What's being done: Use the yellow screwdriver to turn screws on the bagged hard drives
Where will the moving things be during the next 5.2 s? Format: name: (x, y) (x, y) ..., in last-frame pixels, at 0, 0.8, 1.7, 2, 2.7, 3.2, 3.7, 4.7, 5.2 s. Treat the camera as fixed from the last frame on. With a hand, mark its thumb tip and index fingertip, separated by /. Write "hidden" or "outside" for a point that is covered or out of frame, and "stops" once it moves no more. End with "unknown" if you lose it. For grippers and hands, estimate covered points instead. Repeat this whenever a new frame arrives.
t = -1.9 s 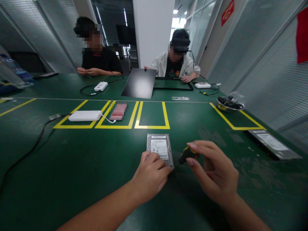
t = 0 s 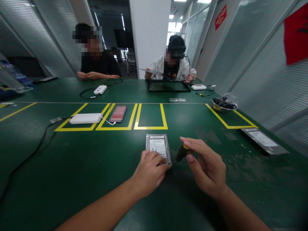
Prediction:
left hand: (165, 168)/(171, 167) (165, 169)/(171, 167) (169, 167)/(171, 163) (169, 167)/(172, 161) stops
right hand: (189, 157)/(185, 144) (184, 158)/(184, 144) (185, 156)/(182, 143) (183, 157)/(183, 146) stops

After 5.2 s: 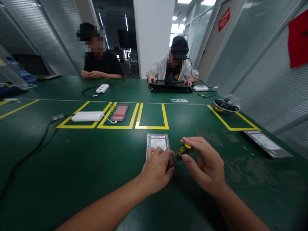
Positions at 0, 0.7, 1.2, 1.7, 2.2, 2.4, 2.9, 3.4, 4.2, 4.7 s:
yellow and black screwdriver: (183, 151) (184, 151) (183, 151) (183, 152) (182, 151) (182, 151) (181, 151) (182, 151) (181, 153) (198, 145)
left hand: (170, 167)/(174, 160) (170, 168)/(175, 160) (170, 168)/(174, 160) (170, 167)/(170, 165) (170, 167)/(170, 166) (170, 168)/(169, 166) (170, 169)/(169, 166) (169, 169)/(168, 167) stops
right hand: (185, 156)/(183, 140) (184, 156)/(185, 143) (186, 156)/(184, 141) (182, 159)/(183, 142) (185, 157)/(184, 143) (189, 155)/(185, 142) (187, 157)/(186, 144) (185, 157)/(184, 143) (183, 156)/(182, 142) (199, 147)/(203, 132)

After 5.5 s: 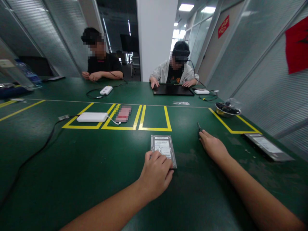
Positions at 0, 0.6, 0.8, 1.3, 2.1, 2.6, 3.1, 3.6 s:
bagged hard drive: (163, 151) (163, 151) (163, 151) (163, 151) (166, 156) (173, 158) (179, 162) (184, 164)
left hand: (172, 170)/(171, 169) (172, 168)/(170, 168) (167, 158)/(165, 156) (145, 143)/(151, 134) (153, 150)/(156, 136) (158, 157)/(159, 139) (158, 164)/(165, 145) (161, 169)/(171, 148)
right hand: (202, 139)/(199, 134) (206, 140)/(204, 138) (202, 139)/(202, 137) (199, 138)/(201, 136) (156, 165)/(161, 141) (164, 170)/(164, 150) (175, 176)/(171, 155) (179, 176)/(180, 156)

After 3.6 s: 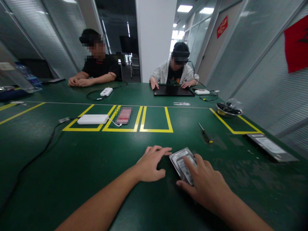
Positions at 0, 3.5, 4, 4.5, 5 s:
bagged hard drive: (187, 166) (267, 146) (267, 147) (267, 147) hidden
left hand: (163, 172)/(173, 149) (170, 171)/(174, 154) (176, 171)/(175, 155) (179, 173)/(175, 155) (178, 173)/(175, 155)
right hand: (182, 179)/(183, 158) (260, 144)/(266, 142) unknown

